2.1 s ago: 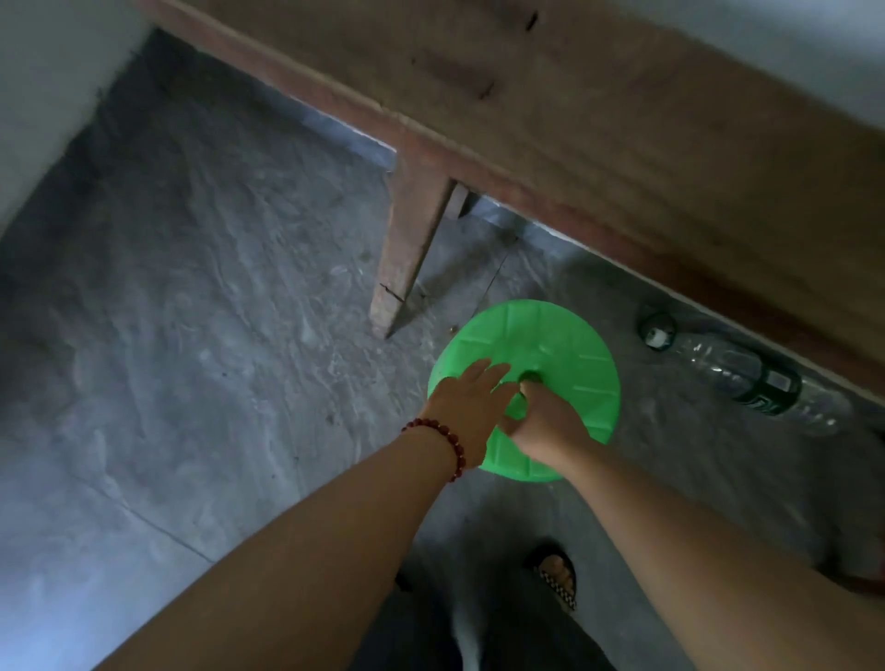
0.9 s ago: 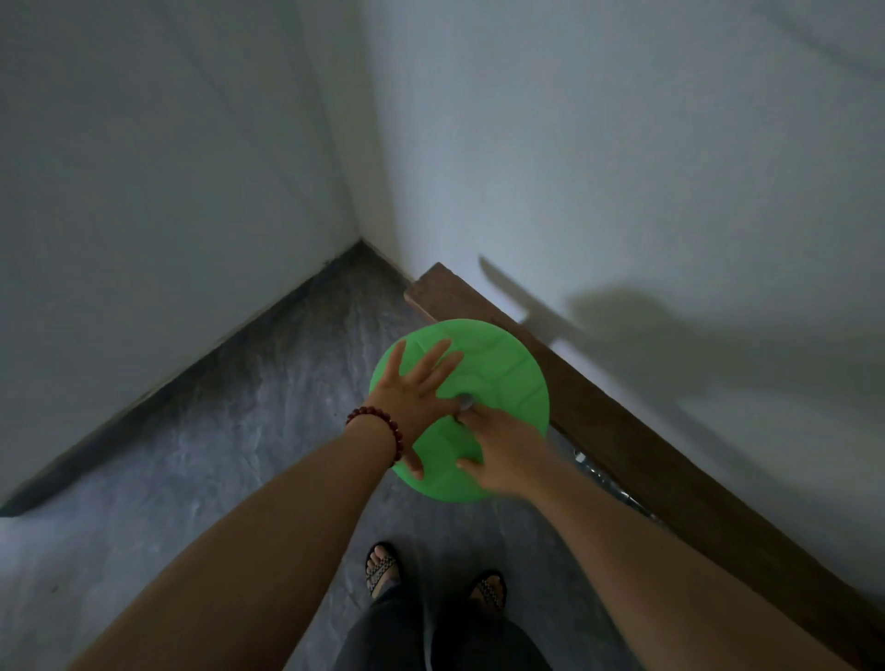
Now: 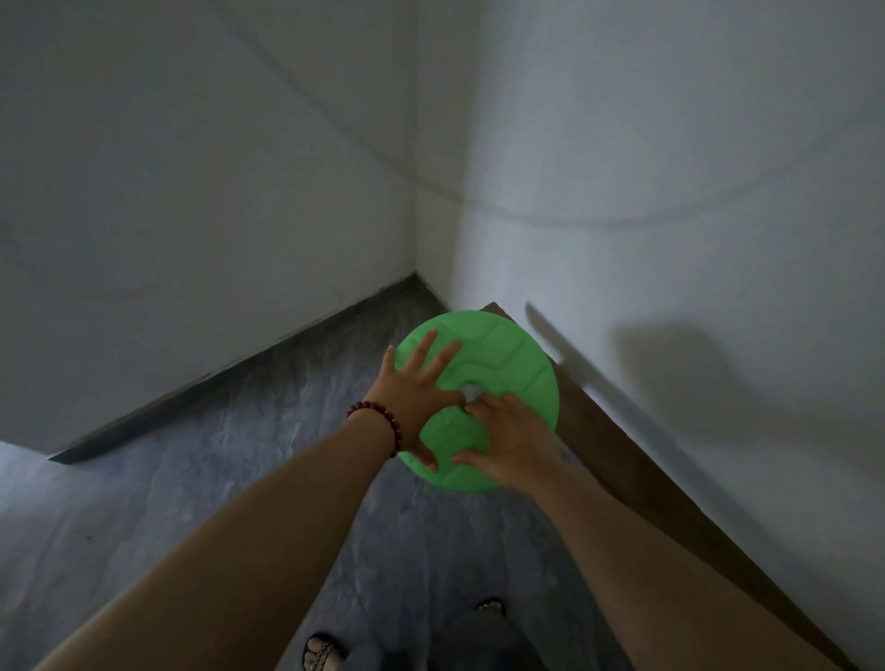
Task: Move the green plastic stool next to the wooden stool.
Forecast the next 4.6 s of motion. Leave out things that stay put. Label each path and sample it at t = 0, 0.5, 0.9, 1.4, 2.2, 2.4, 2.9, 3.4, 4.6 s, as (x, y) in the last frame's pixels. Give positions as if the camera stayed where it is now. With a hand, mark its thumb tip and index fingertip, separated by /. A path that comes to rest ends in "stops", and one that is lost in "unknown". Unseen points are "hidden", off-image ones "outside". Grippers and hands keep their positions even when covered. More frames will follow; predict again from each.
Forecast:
green plastic stool: (473, 398) (224, 411) (67, 446) outside outside outside outside outside outside
left hand: (434, 465)/(473, 388) (181, 495)/(226, 397) (40, 541)/(62, 434) outside outside outside outside outside outside
right hand: (447, 452)/(459, 395) (190, 477)/(206, 406) (41, 517)/(48, 446) outside outside outside outside outside outside

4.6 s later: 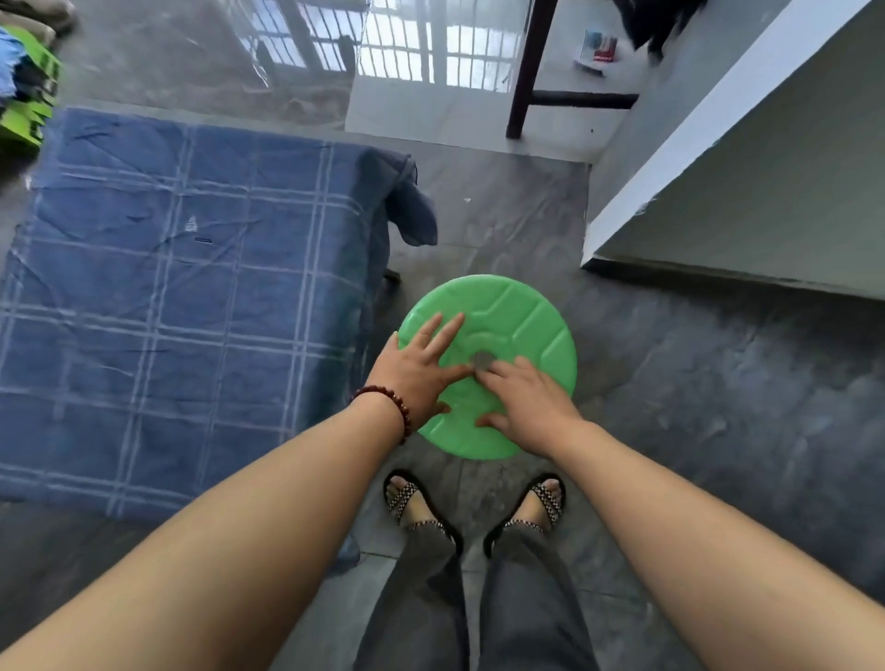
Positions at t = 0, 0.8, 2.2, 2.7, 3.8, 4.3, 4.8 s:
green plastic stool: (485, 365) (468, 369) (471, 379) stops
left hand: (451, 404)/(479, 357) (446, 386)/(460, 361) (458, 373)/(481, 338) (450, 347)/(460, 284) unknown
right hand: (472, 416)/(471, 366) (464, 395)/(460, 367) (482, 368)/(481, 341) (458, 331)/(457, 291) unknown

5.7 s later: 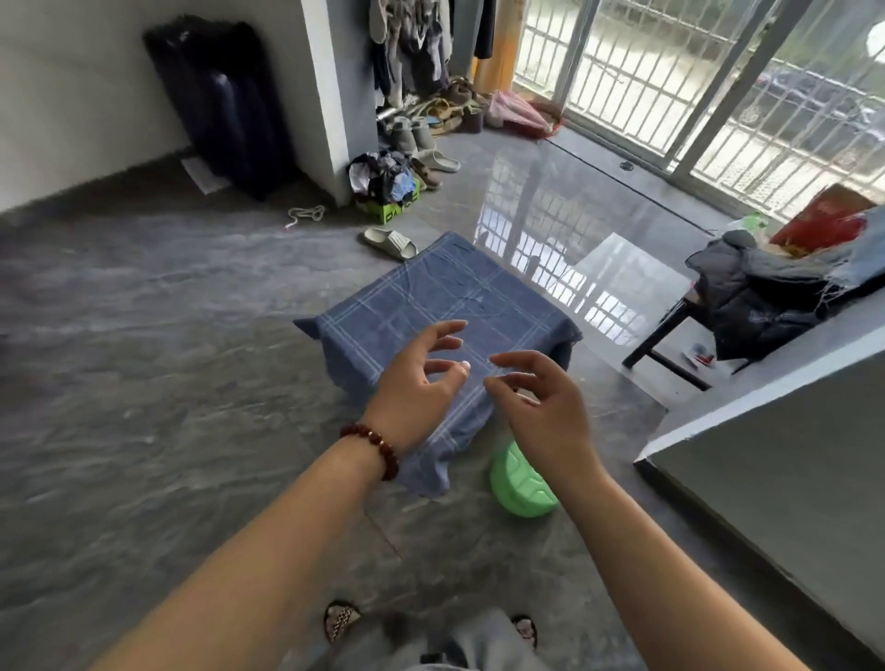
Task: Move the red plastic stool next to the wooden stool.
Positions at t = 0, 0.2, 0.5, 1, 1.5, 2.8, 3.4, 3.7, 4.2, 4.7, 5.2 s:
left hand: (466, 360)/(467, 319) (372, 352)/(367, 312) (225, 363)/(212, 325) (65, 351)/(46, 321) outside outside outside outside outside outside outside
right hand: (481, 377)/(490, 362) (384, 368)/(390, 355) (239, 374)/(239, 360) (93, 347)/(90, 332) (3, 266)/outside outside outside outside outside outside outside

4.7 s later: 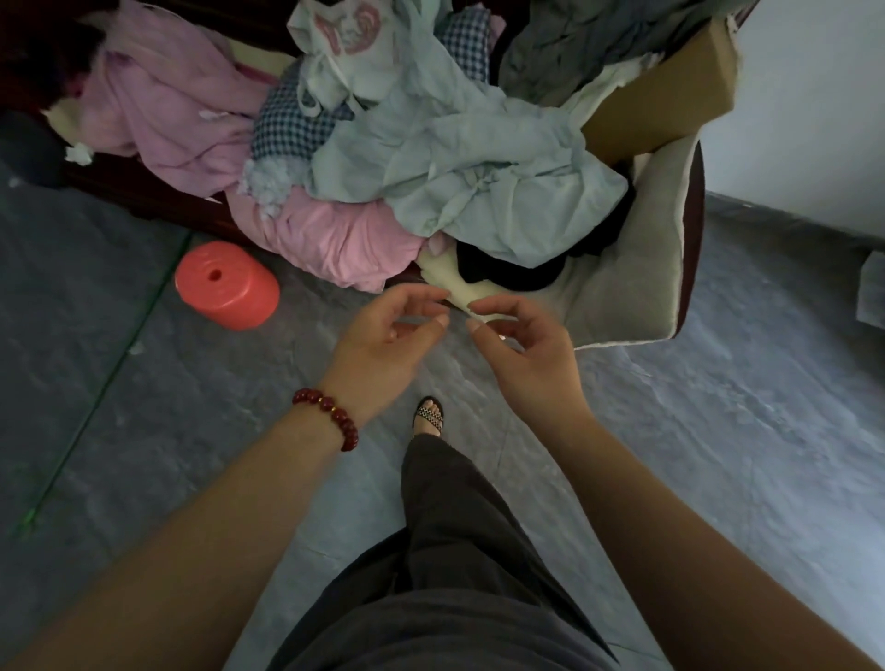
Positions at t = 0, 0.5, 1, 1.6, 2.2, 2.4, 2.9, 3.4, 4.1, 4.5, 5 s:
left hand: (449, 318)/(457, 294) (336, 162)/(346, 138) (148, 69)/(152, 38) outside outside outside outside outside (38, 137)/(52, 133) (139, 205)/(148, 201) (205, 264)/(213, 265)
right hand: (469, 321)/(471, 308) (357, 168)/(357, 152) (190, 92)/(181, 74) (112, 8)/(125, 5) outside outside outside outside (73, 168)/(68, 152) (146, 215)/(139, 205) (207, 261)/(205, 258)

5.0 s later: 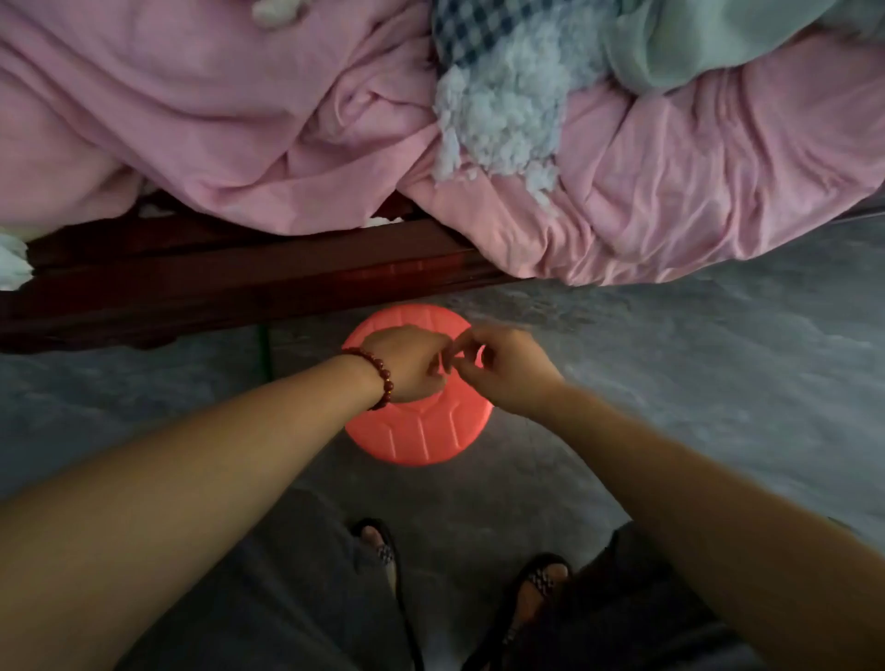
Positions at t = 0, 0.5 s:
left hand: (444, 372)/(448, 366) (437, 387)/(420, 380)
right hand: (458, 363)/(447, 359) (436, 383)/(422, 374)

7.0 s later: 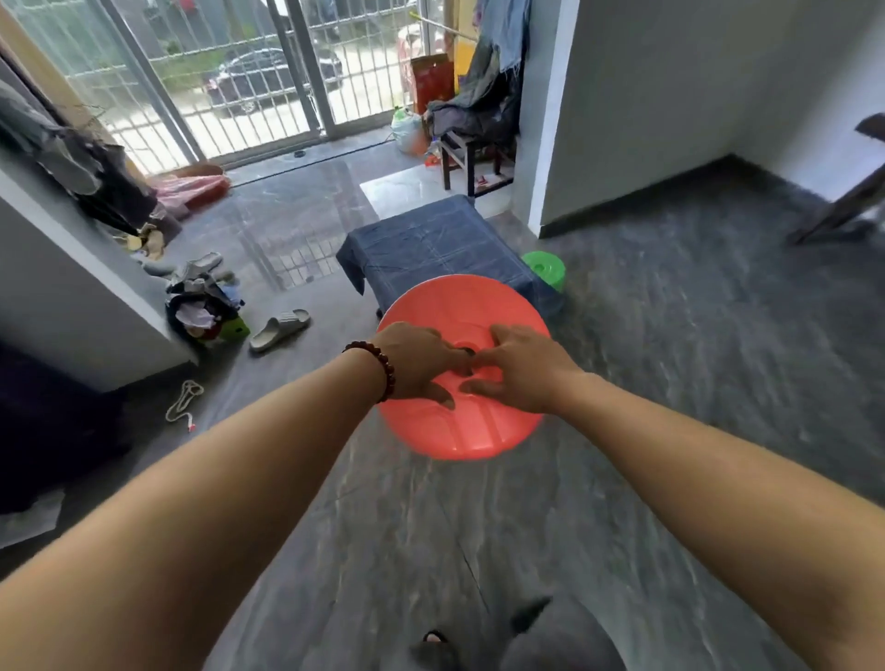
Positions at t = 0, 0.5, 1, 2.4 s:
red plastic stool: (463, 365) (574, 258) (575, 220) (625, 143)
right hand: (462, 388)/(467, 363) (577, 274)/(575, 262) (577, 227)/(573, 222) (632, 138)/(619, 145)

